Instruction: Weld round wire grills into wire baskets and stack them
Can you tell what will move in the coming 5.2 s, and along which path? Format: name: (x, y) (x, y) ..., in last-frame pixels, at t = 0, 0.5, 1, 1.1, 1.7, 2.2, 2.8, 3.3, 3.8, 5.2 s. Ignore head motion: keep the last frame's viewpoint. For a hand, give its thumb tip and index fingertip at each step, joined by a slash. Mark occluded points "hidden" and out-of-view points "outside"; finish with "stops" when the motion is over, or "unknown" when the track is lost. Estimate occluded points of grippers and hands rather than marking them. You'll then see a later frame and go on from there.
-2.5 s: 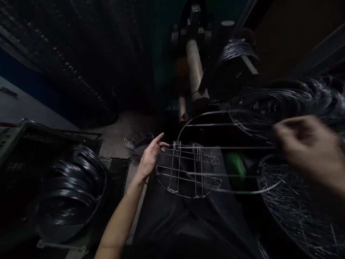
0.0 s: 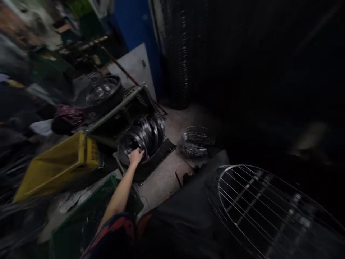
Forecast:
round wire grill: (280, 216) (280, 216) (280, 216) (280, 216) (280, 216) (275, 209) (275, 207) (278, 209) (280, 213) (298, 217)
wire basket frame: (275, 223) (275, 223) (275, 223) (275, 223) (275, 223) (270, 207) (269, 207) (272, 207) (274, 211) (288, 212)
thin wire ring: (131, 146) (134, 147) (202, 144) (234, 193) (269, 208) (263, 208) (266, 207) (264, 204) (266, 208) (271, 208)
thin wire ring: hidden hidden (272, 216) (277, 217) (274, 216) (264, 209) (266, 207) (264, 204) (266, 208) (271, 208)
left hand: (142, 150)/(139, 152) (125, 142)/(124, 142) (185, 130)/(188, 128) (211, 138)/(213, 138) (245, 158)/(245, 157) (225, 167)/(226, 159) (226, 165)/(229, 159) (227, 168)/(229, 159) (224, 165)/(227, 159) (236, 165)/(233, 157)

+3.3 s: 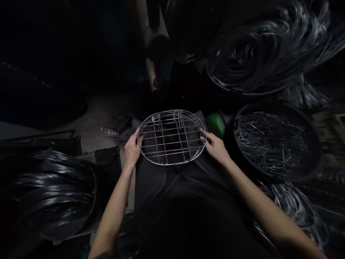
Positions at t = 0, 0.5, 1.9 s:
right hand: (202, 139)/(199, 131) (196, 153)/(200, 136) (203, 129)/(199, 122)

